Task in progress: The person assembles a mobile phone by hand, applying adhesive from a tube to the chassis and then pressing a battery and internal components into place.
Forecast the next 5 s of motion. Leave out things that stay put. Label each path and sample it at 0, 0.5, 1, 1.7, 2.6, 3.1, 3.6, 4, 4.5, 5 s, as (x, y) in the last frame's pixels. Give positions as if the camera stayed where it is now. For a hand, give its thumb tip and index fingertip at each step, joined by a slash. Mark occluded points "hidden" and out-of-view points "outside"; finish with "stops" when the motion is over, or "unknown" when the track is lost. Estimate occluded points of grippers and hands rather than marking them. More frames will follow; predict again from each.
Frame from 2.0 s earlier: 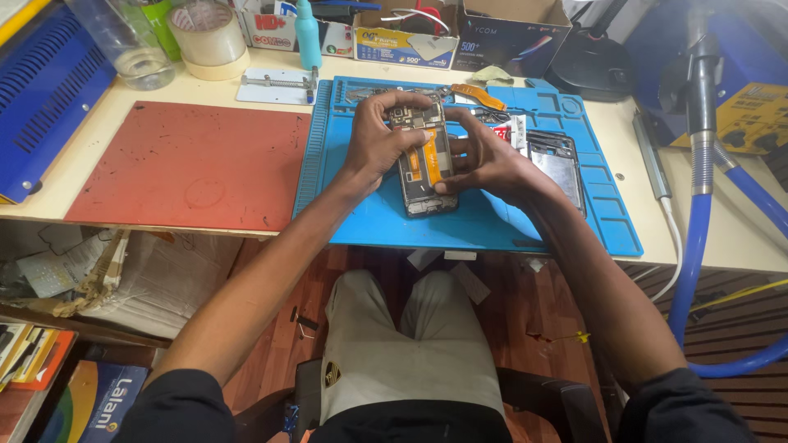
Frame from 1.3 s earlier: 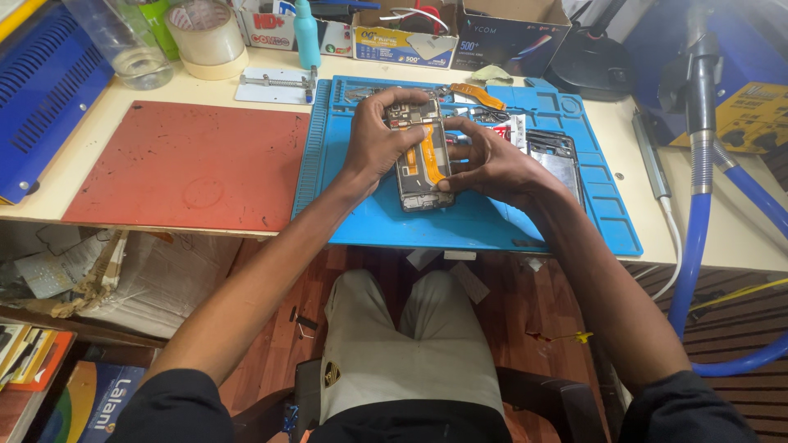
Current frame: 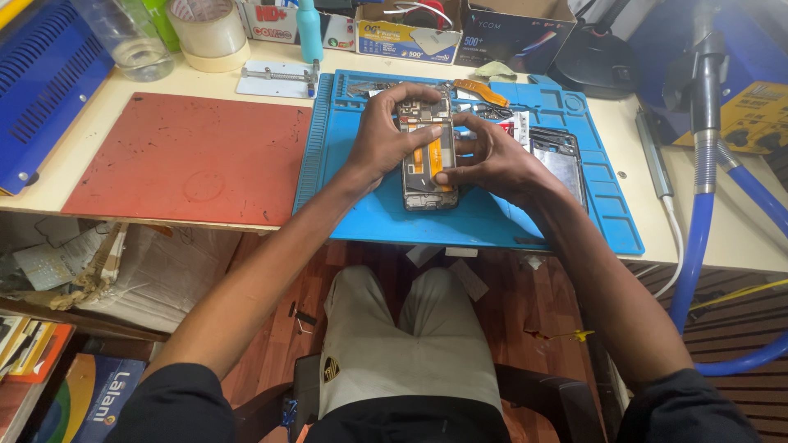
red and white adhesive tube: (510, 128) (510, 128) (510, 128) (510, 128) (498, 129) (484, 100) (479, 108) stops
left hand: (440, 133)/(438, 102) (441, 133)/(435, 104) (437, 130)/(436, 106) (438, 137)/(433, 103) (432, 138)/(422, 94) (431, 150)/(424, 91) (434, 157)/(425, 93) stops
right hand: (442, 178)/(439, 125) (445, 179)/(438, 126) (436, 179)/(440, 128) (439, 178)/(447, 124) (510, 143)/(516, 110) (492, 107)/(494, 82) (482, 113)/(481, 84) (493, 105)/(482, 85) stops

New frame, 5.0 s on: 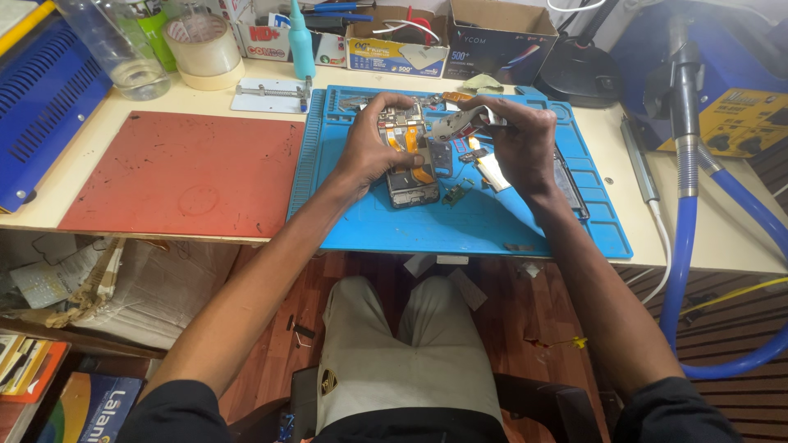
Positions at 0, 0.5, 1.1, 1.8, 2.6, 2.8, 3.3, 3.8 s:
red and white adhesive tube: (462, 123) (458, 124) (458, 124) (460, 123) (461, 123) (459, 123) (465, 119) (481, 111)
right hand: (481, 117)/(465, 98) (488, 122)/(468, 98) (480, 118)/(464, 100) (485, 120)/(469, 96) (489, 120)/(476, 94) (476, 124)/(467, 103) (476, 118)/(475, 93) (471, 136)/(487, 97)

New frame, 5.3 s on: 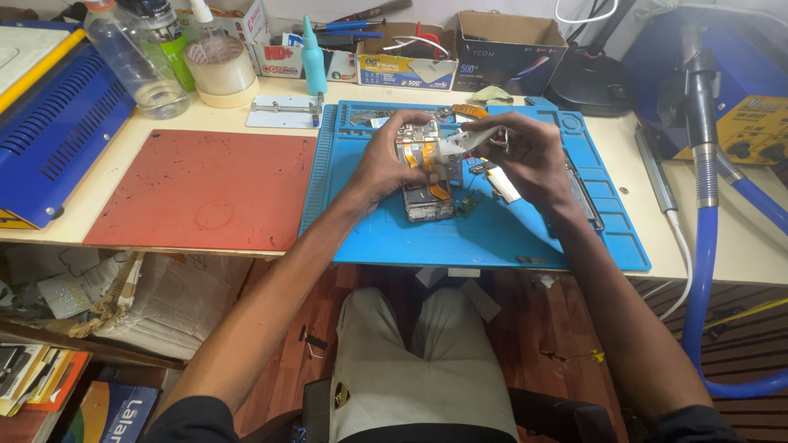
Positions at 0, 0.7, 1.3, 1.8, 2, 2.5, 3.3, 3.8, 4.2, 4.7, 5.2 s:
red and white adhesive tube: (465, 143) (465, 145) (463, 148) (463, 150) (464, 153) (463, 156) (461, 162) (456, 167) (453, 171) (450, 175) (447, 174)
left hand: (435, 187)/(431, 124) (439, 189)/(435, 125) (439, 189)/(434, 126) (407, 113)/(432, 126) (401, 108)/(429, 124) (401, 109)/(426, 125) (394, 105)/(419, 120) (389, 103)/(414, 118) (383, 101)/(409, 116) (393, 102)/(418, 119) (395, 105)/(423, 122)
right hand: (474, 150)/(471, 124) (477, 146)/(474, 127) (476, 148)/(470, 130) (476, 150)/(468, 132) (473, 152)/(465, 135) (471, 157)/(464, 141) (473, 157)/(461, 146) (467, 163)/(458, 152) (465, 168)/(457, 153) (468, 167)/(452, 155) (464, 168)/(450, 155)

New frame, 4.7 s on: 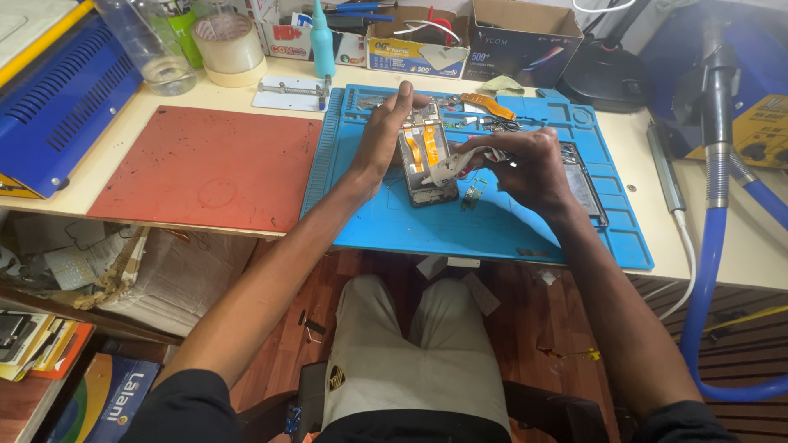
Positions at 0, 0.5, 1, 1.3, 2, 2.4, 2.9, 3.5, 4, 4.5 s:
open phone chassis with orange flex cables: (426, 154) (428, 156) (432, 157) (435, 158) (438, 160) (439, 161) (439, 161) (441, 163) stops
red and white adhesive tube: (458, 164) (455, 163) (457, 159) (456, 158) (458, 154) (459, 150) (460, 148) (461, 143) stops
left hand: (403, 86)/(428, 106) (406, 89)/(433, 109) (412, 91)/(439, 107) (413, 91)/(443, 109) (416, 93)/(447, 109) (415, 93)/(448, 110) (415, 94)/(448, 110) (416, 99)/(453, 115) stops
right hand: (477, 156)/(462, 143) (473, 157)/(460, 143) (475, 153)/(461, 141) (473, 152)/(461, 139) (473, 149)/(465, 136) (476, 145)/(468, 132) (475, 147)/(469, 130) (473, 144)/(470, 122) (478, 142)/(471, 121) (480, 141)/(473, 120)

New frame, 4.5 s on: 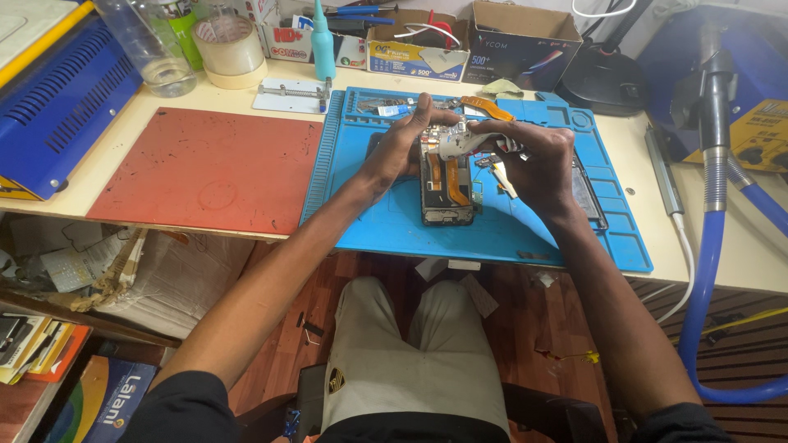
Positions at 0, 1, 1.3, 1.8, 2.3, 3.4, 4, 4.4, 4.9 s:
open phone chassis with orange flex cables: (446, 171) (441, 177) (433, 180) (432, 180) (433, 179) (437, 175) (434, 177) (434, 177) (431, 171)
red and white adhesive tube: (465, 143) (461, 144) (452, 141) (454, 139) (454, 139) (478, 125) (471, 137) (472, 132) (492, 113)
left hand: (421, 104)/(457, 122) (411, 94)/(449, 128) (401, 93)/(436, 132) (407, 91)/(439, 130) (399, 90)/(438, 129) (422, 105)/(447, 122) (450, 148)/(445, 126) (449, 145)/(446, 122) (444, 135)/(444, 120)
right hand: (482, 144)/(476, 124) (479, 142)/(469, 127) (469, 140)/(453, 122) (468, 138)/(460, 121) (473, 139)/(461, 122) (488, 125)/(477, 120) (469, 157)/(476, 134) (468, 151)/(476, 129) (485, 127)/(494, 105)

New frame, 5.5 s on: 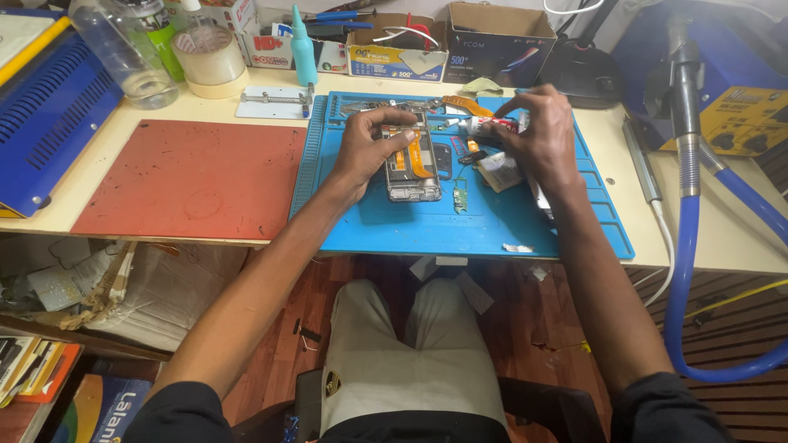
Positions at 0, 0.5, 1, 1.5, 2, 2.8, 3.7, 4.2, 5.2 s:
open phone chassis with orange flex cables: (409, 156) (407, 164) (393, 159) (381, 145) (307, 135) (421, 167) (396, 166) (387, 165) (395, 177)
red and white adhesive tube: (495, 128) (498, 127) (498, 127) (517, 125) (467, 131) (460, 170) (460, 170) (460, 170) hidden
flat silver phone battery: (500, 171) (500, 171) (500, 171) (500, 171) (500, 171) (500, 171) (500, 171) (526, 171) (448, 156)
left hand: (413, 138)/(416, 121) (412, 137)/(417, 127) (400, 117)/(406, 123) (357, 82)/(383, 110) (307, 52)/(325, 91) (452, 107)/(452, 136) (425, 103)/(428, 134) (399, 107)/(409, 129) (427, 121)/(425, 137)
right hand: (490, 127)/(503, 111) (518, 177)/(497, 150) (527, 149)/(513, 124) (522, 135)/(514, 110) (479, 136)/(471, 127) (531, 190)/(556, 137) (537, 182)/(521, 161) (538, 192)/(506, 138) (458, 142)/(456, 141)

